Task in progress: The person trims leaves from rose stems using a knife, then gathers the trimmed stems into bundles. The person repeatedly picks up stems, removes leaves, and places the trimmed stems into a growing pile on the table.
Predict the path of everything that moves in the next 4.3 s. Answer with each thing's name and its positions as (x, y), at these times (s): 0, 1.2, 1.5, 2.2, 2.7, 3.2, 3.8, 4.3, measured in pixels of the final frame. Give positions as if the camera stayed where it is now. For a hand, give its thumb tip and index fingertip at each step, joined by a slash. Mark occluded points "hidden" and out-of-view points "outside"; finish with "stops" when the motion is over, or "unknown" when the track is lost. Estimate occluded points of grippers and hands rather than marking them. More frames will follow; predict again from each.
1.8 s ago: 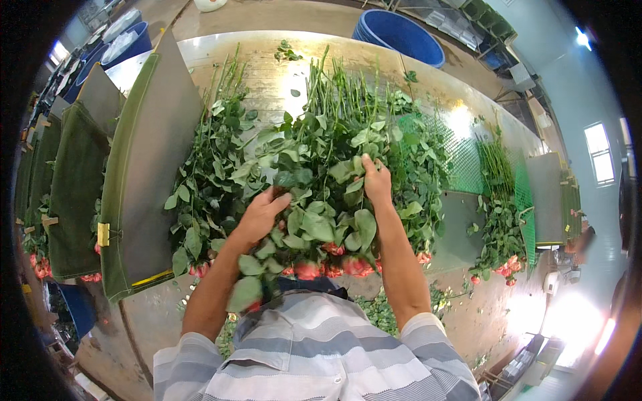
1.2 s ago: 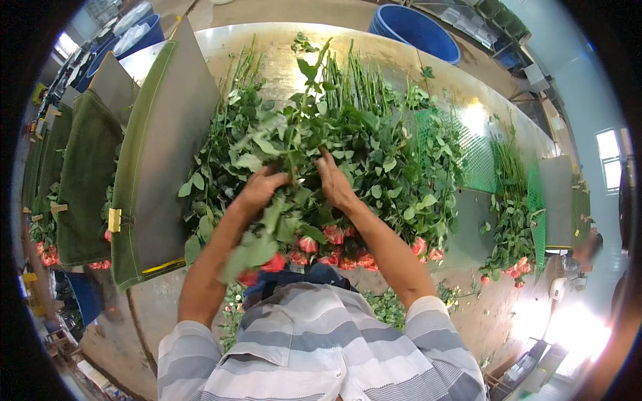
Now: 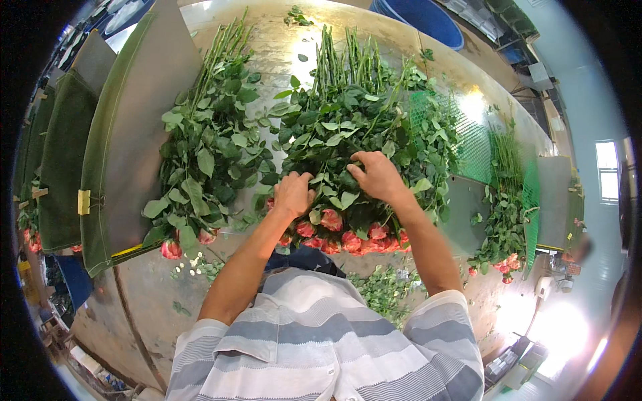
bunch of leafy pink roses: hidden hidden hidden (321, 141) (322, 143) (320, 138) (296, 129) (275, 122)
left hand: (310, 191)/(308, 176) (277, 150)/(272, 148) (307, 158)/(298, 151) (315, 141)/(309, 135) (316, 144)/(309, 142) (309, 157)/(304, 147) (294, 140)/(297, 140) (274, 137)/(283, 135)
right hand: (350, 168)/(354, 159) (333, 153)/(339, 147) (348, 156)/(360, 154) (359, 132)/(363, 133) (347, 129)/(342, 129) (335, 145)/(334, 143) (315, 145)/(325, 127) (349, 129)/(345, 131)

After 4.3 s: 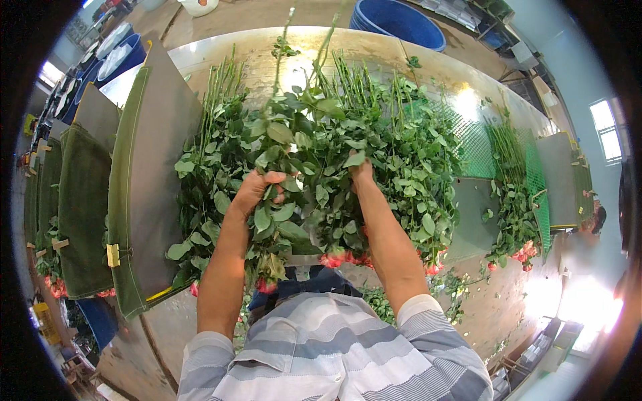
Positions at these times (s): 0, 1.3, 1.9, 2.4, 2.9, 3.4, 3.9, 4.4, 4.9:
bunch of leafy pink roses: (279, 160) (212, 187) (218, 197) hidden hidden hidden hidden hidden hidden
bunch of leafy pink roses: (346, 155) (388, 146) (406, 154) stops
long-stemmed pink rose: hidden hidden (304, 182) (273, 180) (273, 180) (247, 188) (261, 174) stops
few long-stemmed pink roses: hidden hidden hidden (325, 173) (323, 172) (319, 176) (319, 171) (306, 176) (311, 175)
left hand: (280, 175)/(288, 171) (206, 193)/(188, 168) (306, 196)/(296, 184) (323, 202)/(311, 189) (313, 211)/(309, 199) (254, 228)/(252, 218) (321, 222)/(313, 208) (304, 220)/(297, 210) (298, 224)/(293, 214)
right hand: (349, 152)/(346, 154) (382, 123)/(384, 130) (361, 181)/(365, 165) (337, 190)/(346, 175) (329, 187)/(335, 176) (328, 186)/(330, 181) (329, 189)/(336, 183) (314, 191)/(313, 187) (319, 194)/(318, 189)

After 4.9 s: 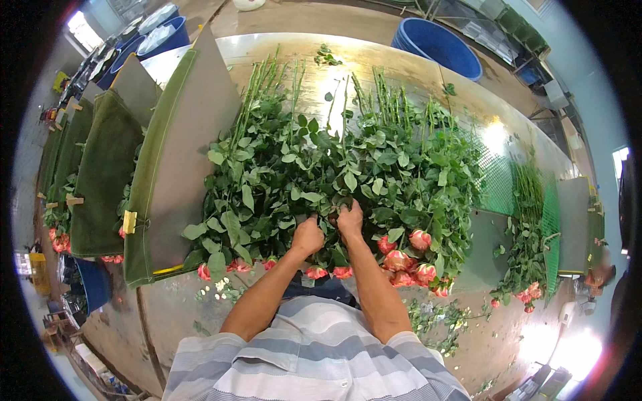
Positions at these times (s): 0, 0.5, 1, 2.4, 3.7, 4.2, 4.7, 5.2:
few long-stemmed pink roses: (329, 185) (327, 189) (318, 194) (279, 174) (272, 184) hidden hidden hidden
bunch of leafy pink roses: hidden hidden hidden (382, 173) (416, 182) (427, 172) (411, 170) (458, 190)
left hand: (310, 231)/(307, 220) (312, 226)/(309, 215) (303, 225)/(301, 212) (243, 245)/(243, 233) (358, 191)/(357, 182) (404, 204)/(402, 191) (392, 187)/(396, 183) (410, 196)/(406, 195)
right hand: (335, 205)/(335, 200) (340, 199)/(345, 193) (331, 202)/(342, 199) (284, 171)/(280, 174) (450, 175)/(442, 169) (434, 188)/(435, 178) (416, 193)/(420, 178) (456, 206)/(459, 200)

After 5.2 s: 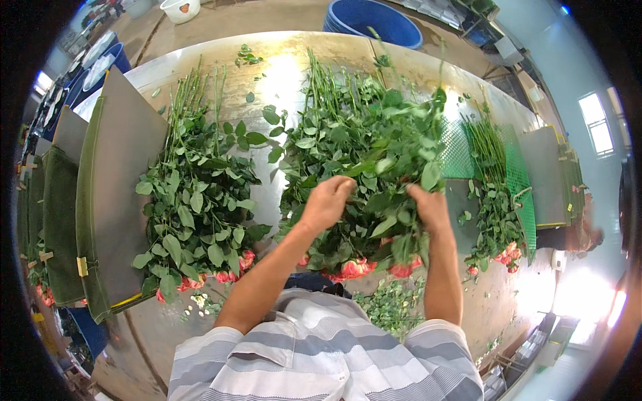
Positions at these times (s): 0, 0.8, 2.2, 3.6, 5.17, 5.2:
bunch of leafy pink roses: (336, 170) (340, 162) (343, 149) (314, 158) (202, 200) (201, 201)
bunch of leafy pink roses: hidden hidden hidden (351, 153) (377, 155) (377, 153)
left hand: (352, 185)/(351, 184) (342, 176)/(325, 163) (345, 181)/(337, 170) (301, 186)/(307, 175) (196, 223)/(181, 206) (196, 221)/(180, 205)
right hand: (410, 188)/(414, 181) (367, 163)/(370, 158) (366, 170)/(362, 158) (356, 151)/(344, 151) (371, 160)/(365, 163) (372, 160)/(365, 163)

